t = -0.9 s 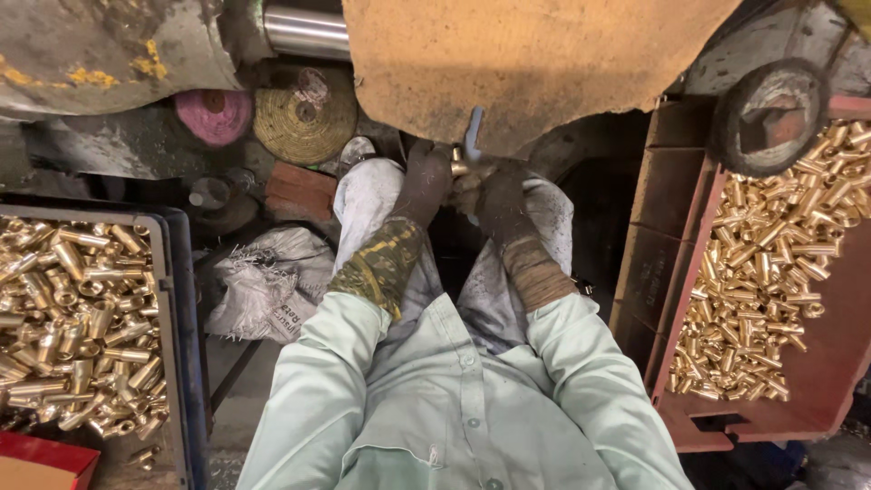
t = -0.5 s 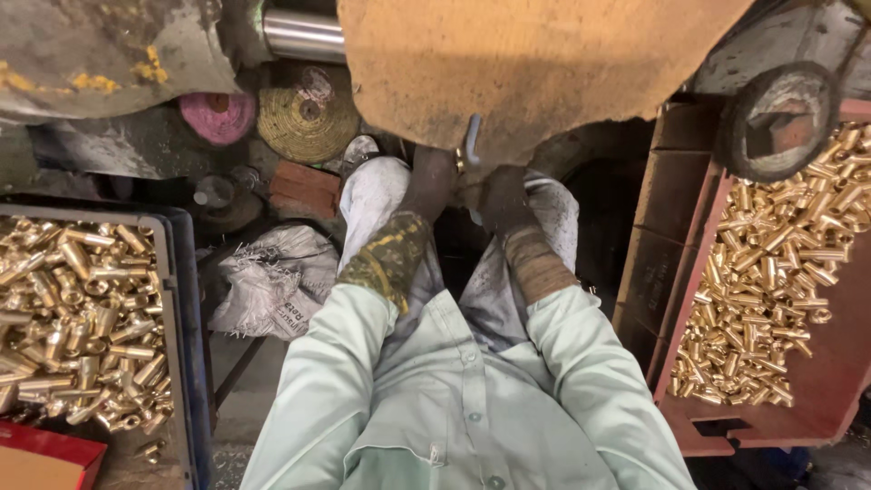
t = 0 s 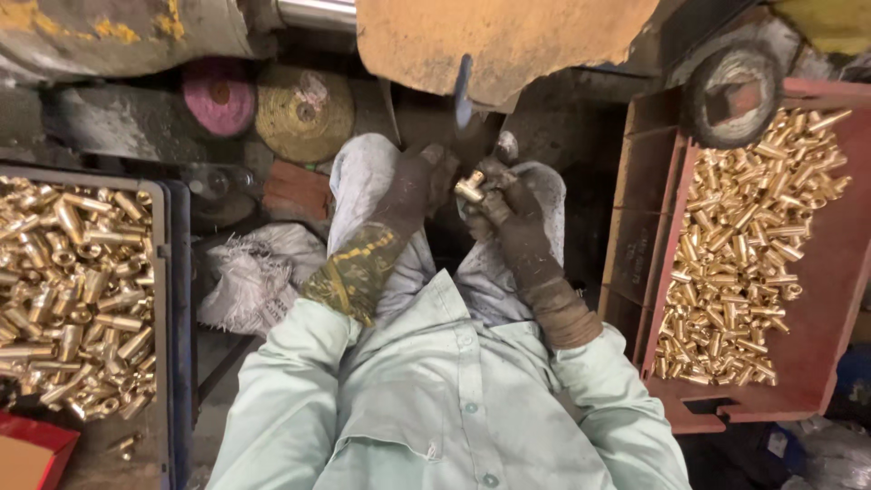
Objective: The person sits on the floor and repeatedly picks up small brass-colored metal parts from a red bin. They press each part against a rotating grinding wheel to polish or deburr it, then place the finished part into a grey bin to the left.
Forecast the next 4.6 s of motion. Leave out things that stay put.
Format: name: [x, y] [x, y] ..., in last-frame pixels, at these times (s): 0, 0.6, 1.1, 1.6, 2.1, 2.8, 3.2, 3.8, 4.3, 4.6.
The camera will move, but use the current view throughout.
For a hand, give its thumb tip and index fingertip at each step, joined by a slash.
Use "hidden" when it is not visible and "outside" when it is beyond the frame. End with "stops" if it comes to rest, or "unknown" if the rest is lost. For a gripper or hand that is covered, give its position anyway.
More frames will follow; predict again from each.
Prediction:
small brass tee fitting: [470, 186] [471, 158] [475, 156] [467, 150] [470, 151] [474, 152] [497, 207] [461, 180] [462, 149] [459, 152]
left hand: [442, 155]/[452, 166] [457, 141]/[463, 157] [464, 132]/[481, 151] [450, 140]/[459, 161] [460, 142]/[460, 151] [456, 136]/[470, 150] [452, 207]/[450, 196] [446, 162]/[451, 156] [455, 154]/[458, 151] [453, 142]/[457, 143]
right hand: [486, 191]/[480, 170] [484, 163]/[484, 155] [509, 176]/[510, 163] [484, 148]/[478, 148] [487, 153]/[488, 133] [491, 148]/[478, 147] [477, 225]/[483, 179] [445, 202]/[453, 178] [453, 155]/[454, 154] [453, 159]/[454, 156]

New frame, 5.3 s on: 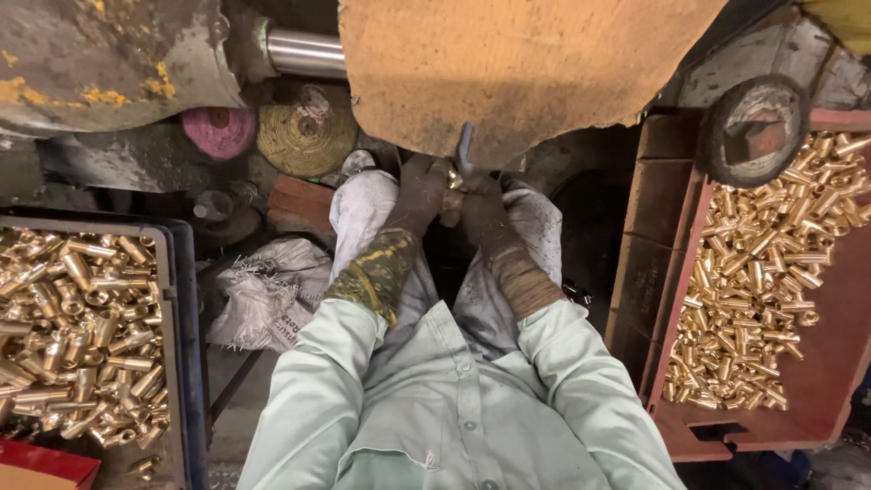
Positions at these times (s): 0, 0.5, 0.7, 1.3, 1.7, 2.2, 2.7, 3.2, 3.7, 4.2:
small brass tee fitting: [453, 178] [452, 167] [448, 165] [465, 269] [468, 211] [465, 181] [466, 181] [458, 172] [463, 182] [462, 174]
left hand: [443, 164]/[447, 162] [442, 159]/[445, 148] [441, 153]/[445, 151] [446, 274]/[465, 263] [448, 206]/[444, 191] [446, 163]/[449, 159] [450, 160]/[455, 162] [448, 164]/[449, 155] [445, 170]/[446, 167] [451, 154]/[456, 153]
right hand: [445, 191]/[449, 185] [446, 178]/[449, 178] [443, 177]/[448, 179] [464, 266]/[452, 255] [459, 216]/[467, 173] [460, 190]/[475, 178] [462, 191]/[474, 195] [464, 207]/[473, 195] [461, 186]/[463, 158] [460, 185]/[470, 182]

